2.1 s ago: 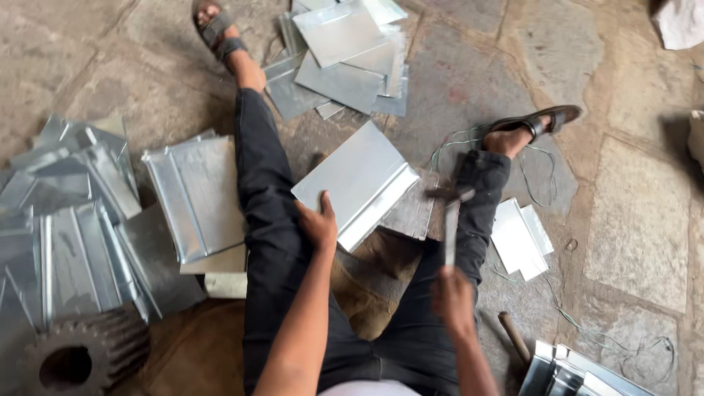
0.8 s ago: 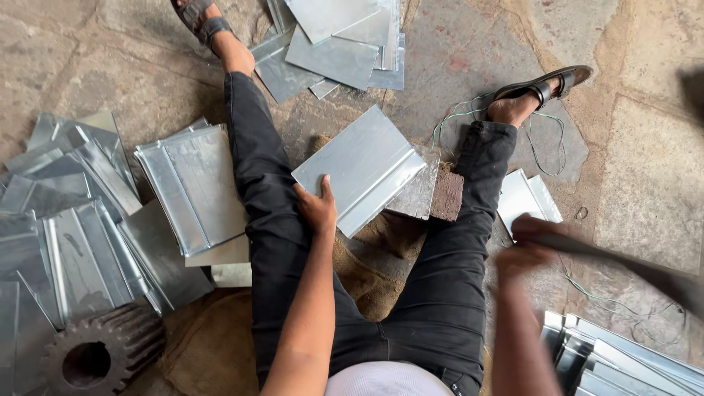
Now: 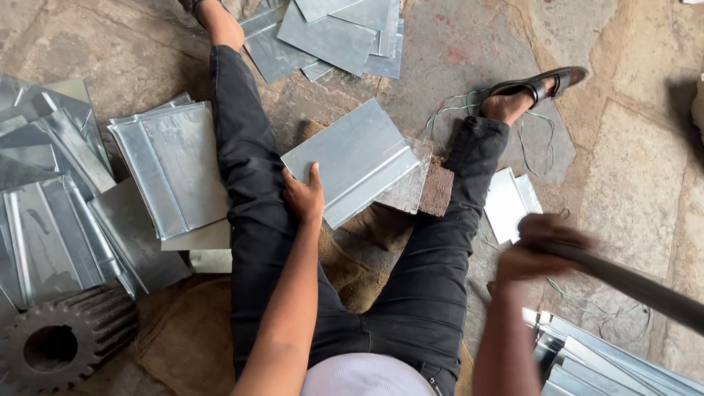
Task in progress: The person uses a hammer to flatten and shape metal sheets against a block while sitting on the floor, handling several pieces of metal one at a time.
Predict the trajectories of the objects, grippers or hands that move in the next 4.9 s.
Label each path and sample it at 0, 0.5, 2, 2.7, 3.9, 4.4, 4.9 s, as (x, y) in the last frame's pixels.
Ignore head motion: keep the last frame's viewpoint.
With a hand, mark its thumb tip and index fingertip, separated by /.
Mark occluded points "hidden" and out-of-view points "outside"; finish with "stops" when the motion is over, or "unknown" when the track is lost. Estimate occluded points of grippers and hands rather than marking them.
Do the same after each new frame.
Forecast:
ball-peen hammer: (632, 286) (555, 180) (446, 226) (442, 210) (508, 162) (496, 184) (453, 193)
galvanized metal sheet with folded seam: (351, 162) (353, 165) (362, 166) (364, 171) stops
left hand: (316, 165)/(288, 168) (318, 166)/(289, 169) (336, 178)/(296, 163) (393, 172)/(394, 148) (385, 167)/(391, 145) (386, 166)/(391, 144) (386, 163)/(391, 138)
right hand: (532, 256)/(521, 242) (520, 235)/(494, 239) (447, 255)/(441, 250) (427, 234)/(439, 224) (493, 206)/(487, 199) (490, 208)/(480, 216) (457, 213)/(450, 215)

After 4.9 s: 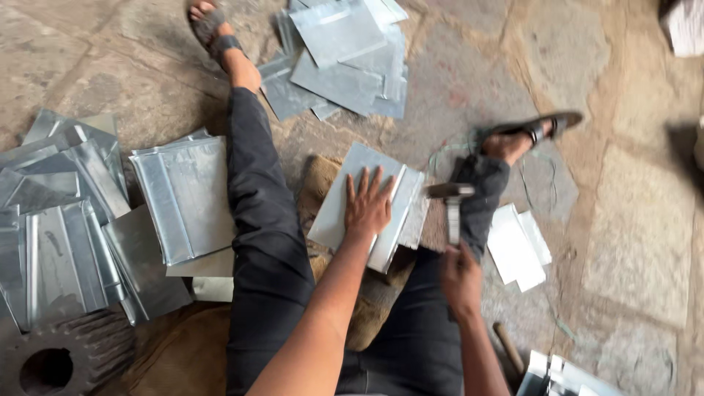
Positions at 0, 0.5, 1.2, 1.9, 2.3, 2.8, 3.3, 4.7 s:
ball-peen hammer: (453, 225) (437, 236) (441, 233) (457, 228) (525, 263) (589, 257) (598, 234) (656, 294)
galvanized metal sheet with folded seam: (366, 206) (368, 202) (369, 196) (371, 197) (370, 188) (371, 190) (370, 187) (371, 174)
left hand: (389, 196)/(394, 172) (386, 197)/(388, 177) (386, 201)/(388, 179) (387, 196)/(385, 170) (386, 192)/(385, 169) (386, 192)/(385, 170) (387, 191)/(386, 169) (387, 175)/(384, 152)
right hand: (457, 245)/(450, 247) (444, 257)/(447, 250) (439, 255)/(435, 260) (461, 254)/(453, 251) (478, 263)/(470, 257) (531, 277)/(506, 268) (552, 289)/(537, 286) (611, 301)/(589, 285)

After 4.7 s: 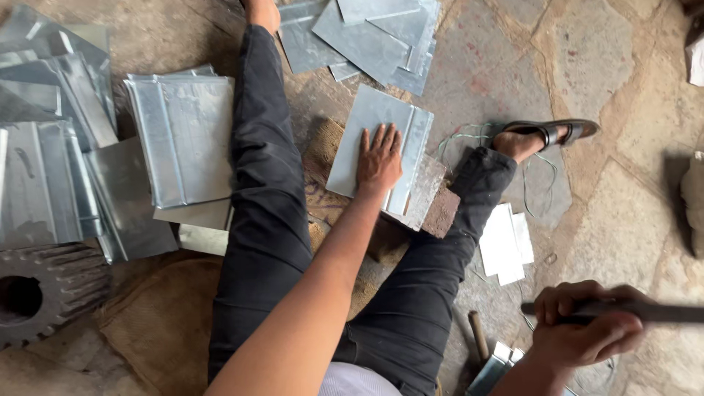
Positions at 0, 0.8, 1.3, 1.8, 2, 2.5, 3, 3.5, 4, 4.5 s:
ball-peen hammer: (649, 314) (607, 335) (610, 272) (476, 231) (493, 268) (473, 239) (445, 224) (437, 207) (450, 194) (460, 194)
galvanized metal sheet with folded seam: (380, 148) (383, 146) (383, 146) (383, 142) (379, 147) (376, 153) (374, 152) (370, 157) (370, 163) (367, 174)
left hand: (396, 153)/(398, 129) (396, 152)/(398, 128) (397, 151)/(400, 127) (396, 153)/(397, 127) (395, 155)/(396, 131) (394, 154)/(393, 132) (390, 159)/(390, 134) (391, 160)/(395, 137) (387, 175)/(397, 153) (383, 192)/(392, 166)
right hand: (606, 313)/(585, 295) (532, 312)/(523, 286) (554, 310)/(524, 296) (464, 281)/(448, 288) (463, 288)/(446, 291) (463, 273)/(442, 280) (443, 245)/(434, 254) (434, 230)/(424, 245) (442, 222)/(428, 236) (450, 216)/(435, 226)

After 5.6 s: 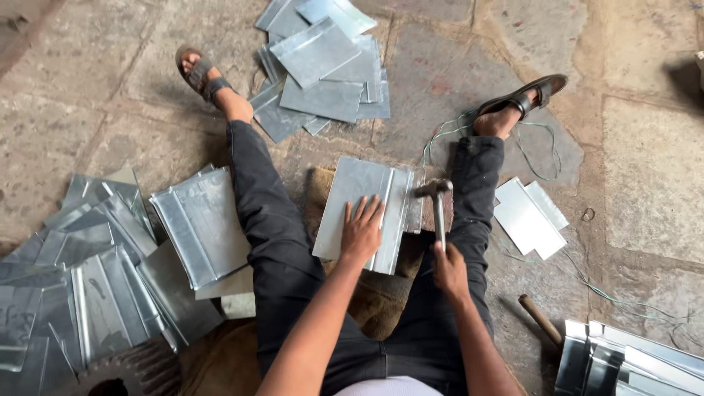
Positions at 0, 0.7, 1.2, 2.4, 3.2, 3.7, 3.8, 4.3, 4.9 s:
ball-peen hammer: (439, 222) (448, 238) (442, 237) (443, 221) (463, 211) (459, 212) (459, 216) (430, 217) (445, 206)
galvanized metal sheet with folded seam: (362, 215) (367, 216) (358, 215) (357, 181) (362, 172) stops
left hand: (378, 223)/(382, 201) (355, 249)/(365, 241) (350, 160)/(349, 159) (380, 198)/(373, 177) (379, 181)/(379, 160) stops
right hand: (439, 242)/(434, 252) (431, 255)/(435, 264) (428, 255)/(430, 261) (445, 228)/(437, 242) (462, 228)/(450, 239) (457, 228)/(447, 242) (451, 228)/(444, 243) (430, 226)/(431, 232) (444, 217)/(440, 232)

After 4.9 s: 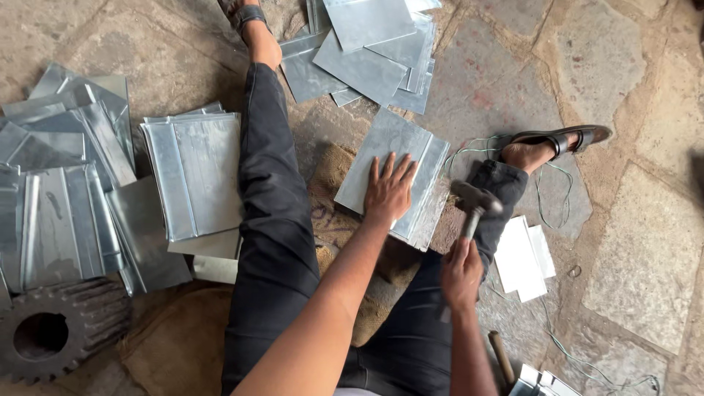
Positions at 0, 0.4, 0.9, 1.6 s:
ball-peen hammer: (466, 233) (442, 246) (442, 242) (448, 257)
galvanized metal sheet with folded seam: (392, 173) (388, 175) (388, 188) (388, 201)
left hand: (408, 190)/(414, 166) (411, 193)/(415, 167) (407, 208)/(413, 179) (411, 207)/(419, 183)
right hand: (464, 244)/(451, 257) (446, 246)/(441, 257) (434, 253)/(454, 234) (445, 272)/(459, 252)

